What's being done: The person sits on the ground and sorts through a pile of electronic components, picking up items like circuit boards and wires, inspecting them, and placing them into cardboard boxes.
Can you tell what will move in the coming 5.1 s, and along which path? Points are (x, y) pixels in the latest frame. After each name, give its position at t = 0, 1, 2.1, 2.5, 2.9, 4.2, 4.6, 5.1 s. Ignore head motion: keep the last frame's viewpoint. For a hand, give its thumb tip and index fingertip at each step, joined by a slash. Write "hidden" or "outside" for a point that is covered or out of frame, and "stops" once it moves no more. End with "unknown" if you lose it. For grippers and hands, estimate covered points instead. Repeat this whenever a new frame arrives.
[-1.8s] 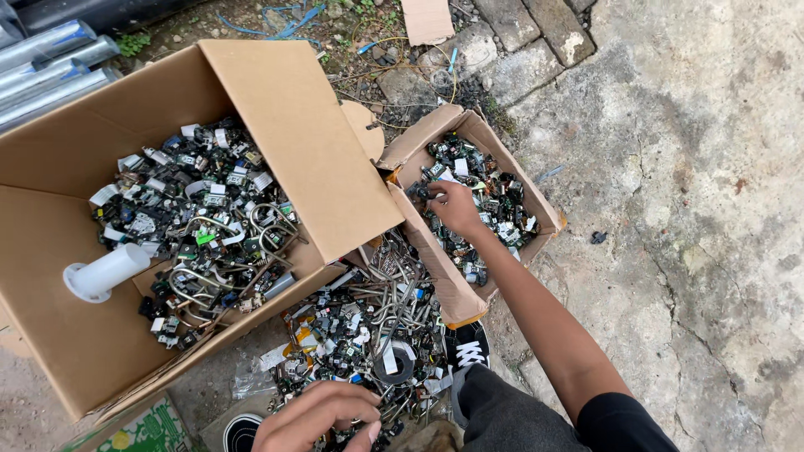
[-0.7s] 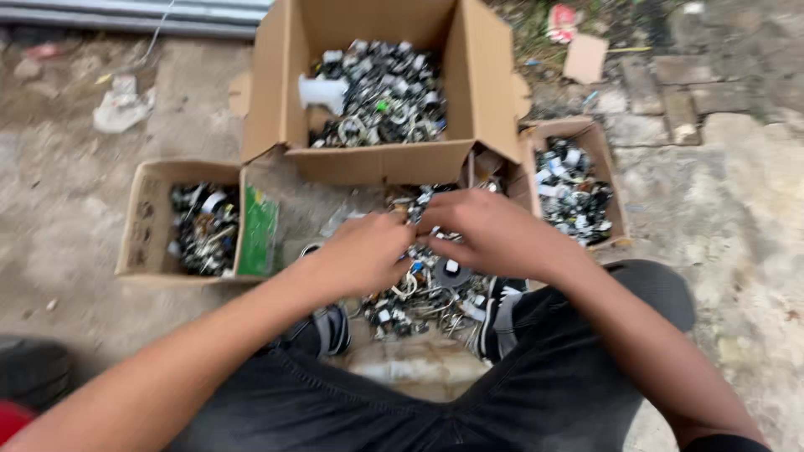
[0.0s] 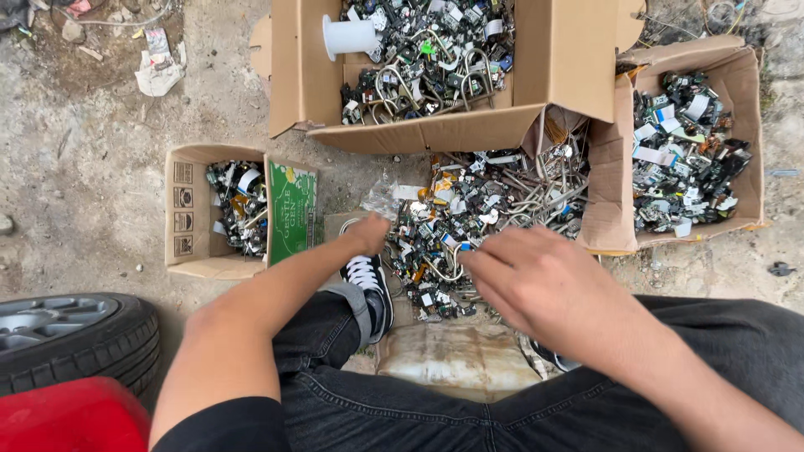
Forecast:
black component with green circuit board: hidden hidden (473, 305) (457, 275) (462, 278) (484, 247) (473, 240) (476, 242)
left hand: (369, 243)/(379, 242) (416, 236)/(418, 223) (457, 334)/(468, 273) (427, 288)/(455, 240) (440, 309)/(440, 241) (457, 272)/(478, 230) (453, 263)/(472, 231) (452, 257)/(473, 229)
right hand: (469, 280)/(475, 272) (488, 260)/(486, 242) (491, 309)/(492, 288) (477, 292)/(462, 251) (484, 292)/(476, 267) (490, 271)/(496, 224) (476, 265)/(472, 210) (478, 272)/(476, 211)

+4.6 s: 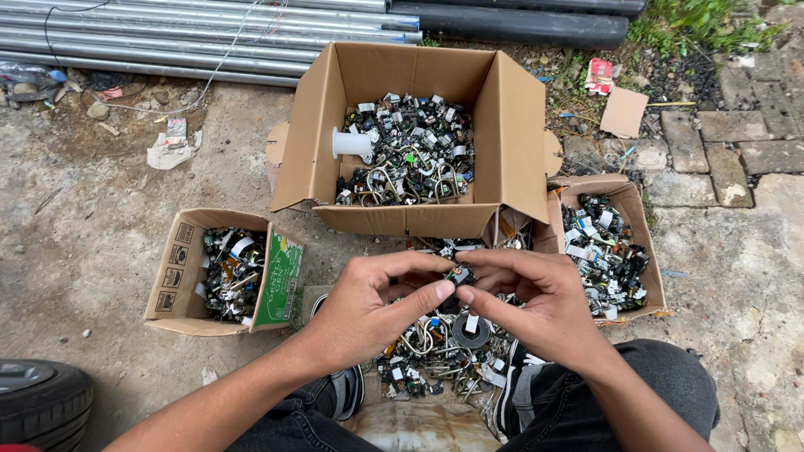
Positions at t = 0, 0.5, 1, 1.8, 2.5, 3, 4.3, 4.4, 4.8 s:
black component with green circuit board: (459, 277) (461, 279) (460, 282) (458, 285) (445, 269) (447, 269) (455, 269) stops
left hand: (447, 289)/(458, 272) (447, 285)/(458, 272) (462, 325)/(466, 250) (447, 292)/(457, 259) (434, 276)/(438, 265) (438, 279)/(436, 262) (448, 291)/(433, 256) (448, 291)/(438, 248) (451, 294)/(455, 254)
right hand: (460, 297)/(458, 258) (461, 302)/(461, 257) (472, 284)/(469, 257) (452, 326)/(482, 315) (457, 306)/(460, 277) (456, 302)/(468, 270) (470, 297)/(468, 270) (468, 298)/(467, 268) (470, 300)/(471, 276)

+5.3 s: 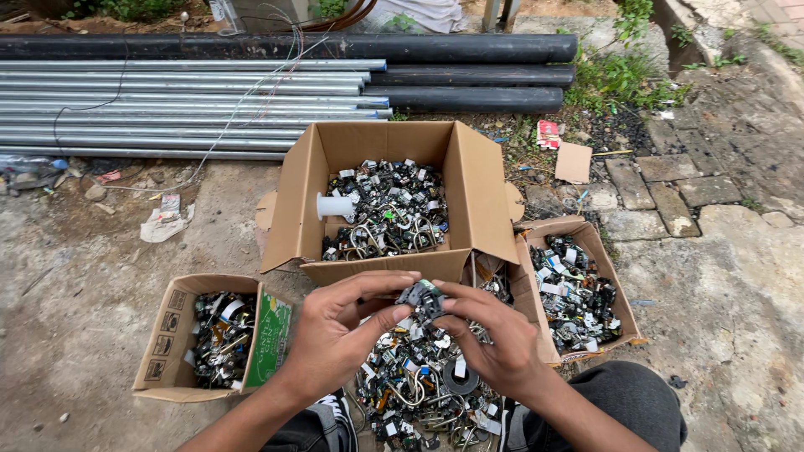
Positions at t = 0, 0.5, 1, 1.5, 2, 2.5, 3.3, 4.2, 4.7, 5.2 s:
left hand: (408, 313)/(414, 283) (412, 323)/(413, 292) (412, 313)/(420, 278) (415, 312)/(416, 283) (413, 309)/(415, 289) (410, 310)/(415, 283) (407, 295)/(412, 278) (414, 310)/(411, 284) (408, 300)/(408, 269) (418, 317)/(418, 270)
right hand: (440, 324)/(447, 304) (456, 308)/(435, 299) (458, 300)/(438, 299) (438, 317)/(428, 310) (435, 320)/(428, 309) (437, 318)/(427, 301) (425, 325)/(436, 294) (435, 314)/(445, 277) (435, 315)/(438, 282) (429, 320)/(430, 274)

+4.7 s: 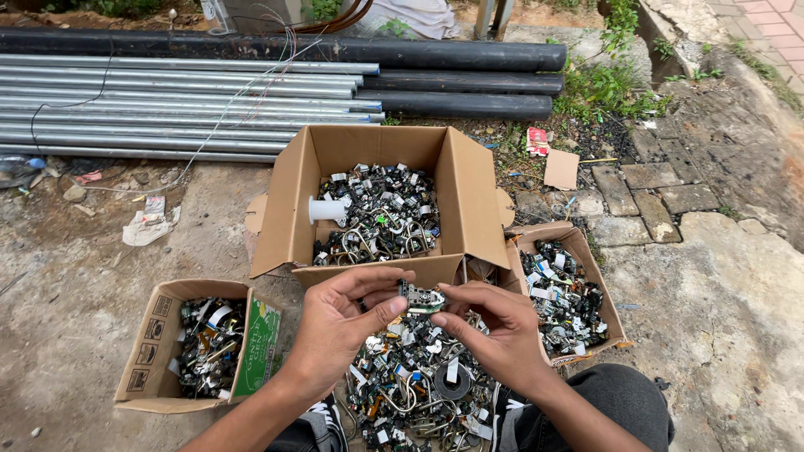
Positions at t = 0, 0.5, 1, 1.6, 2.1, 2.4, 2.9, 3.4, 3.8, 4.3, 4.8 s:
left hand: (407, 306)/(406, 275) (417, 324)/(416, 276) (403, 306)/(400, 281) (417, 315)/(419, 297) (410, 306)/(411, 292) (419, 322)/(414, 284) (423, 327)/(416, 306) (421, 318)/(413, 293) (408, 308)/(406, 288) (424, 321)/(425, 285) (417, 306)/(425, 283)
right hand: (433, 321)/(437, 288) (427, 327)/(428, 280) (427, 340)/(441, 309) (446, 305)/(431, 301) (436, 332)/(432, 288) (434, 324)/(438, 294) (440, 320)/(446, 302) (453, 317)/(463, 293) (444, 303)/(444, 278) (430, 343)/(432, 300) (434, 333)/(431, 300)

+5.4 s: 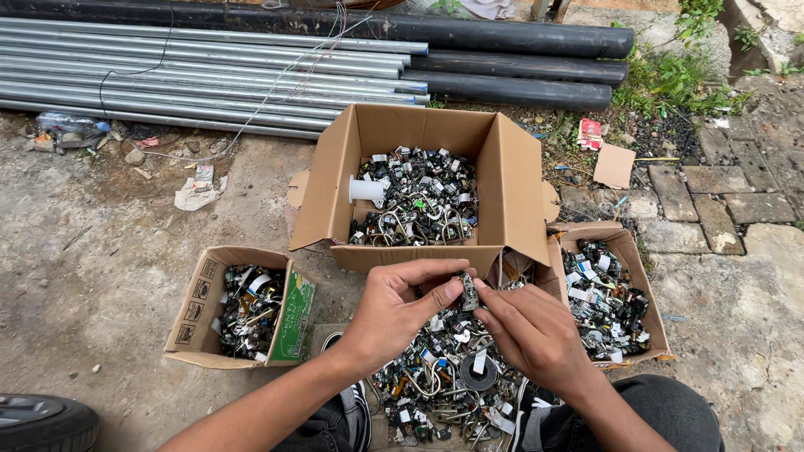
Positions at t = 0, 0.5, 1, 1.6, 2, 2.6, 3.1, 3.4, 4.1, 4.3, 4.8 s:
black component with green circuit board: (467, 291) (469, 295) (470, 297) (473, 296) (472, 294) (481, 285) (472, 294) (473, 301) (458, 292) (421, 293) (238, 301)
left hand: (460, 289)/(468, 263) (466, 299)/(469, 266) (465, 298)/(470, 271) (466, 295)/(471, 268) (465, 296)/(480, 270) (468, 301)/(469, 268) (472, 322)/(474, 276) (476, 328)/(475, 286) (456, 312)/(453, 274) (427, 311)/(423, 277) (246, 308)/(242, 290)
right hand: (479, 313)/(477, 286) (478, 319)/(478, 291) (481, 321)/(478, 295) (484, 319)/(478, 294) (473, 314)/(483, 274) (485, 313)/(493, 287) (491, 302)/(490, 278) (491, 301)/(489, 283) (479, 306)/(471, 273) (460, 314)/(449, 274) (304, 306)/(291, 288)

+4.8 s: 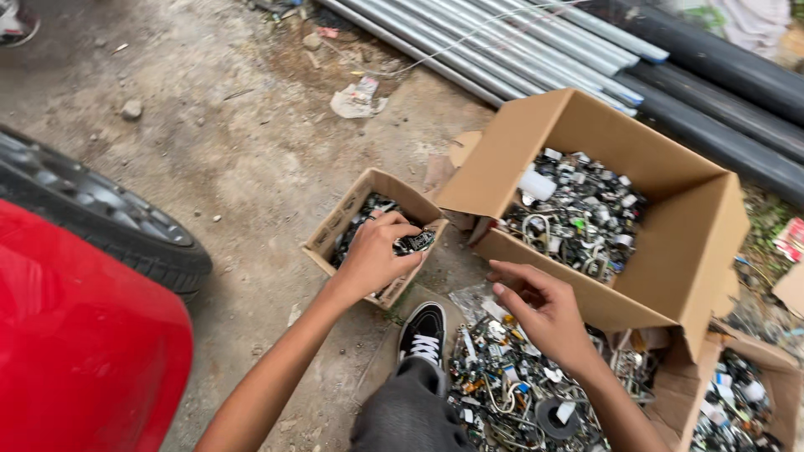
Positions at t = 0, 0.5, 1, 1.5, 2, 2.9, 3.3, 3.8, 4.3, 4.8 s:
silver metal electronic component: hidden hidden hidden hidden hidden (557, 323) (557, 324) (611, 359) outside (786, 436)
left hand: (419, 254)/(420, 233) (354, 262)/(353, 251) (534, 304)/(536, 293) (635, 385)/(627, 373) (522, 322)/(523, 319) (564, 330)/(554, 318) (566, 331)/(559, 325) (646, 391)/(650, 379) outside outside
right hand: (497, 290)/(490, 264) (397, 267)/(388, 249) (563, 314)/(548, 301) (709, 422)/(695, 417) (775, 430)/(749, 420) (753, 416)/(745, 399) (745, 412)/(738, 402) (787, 418)/(771, 413) outside outside/(781, 400)

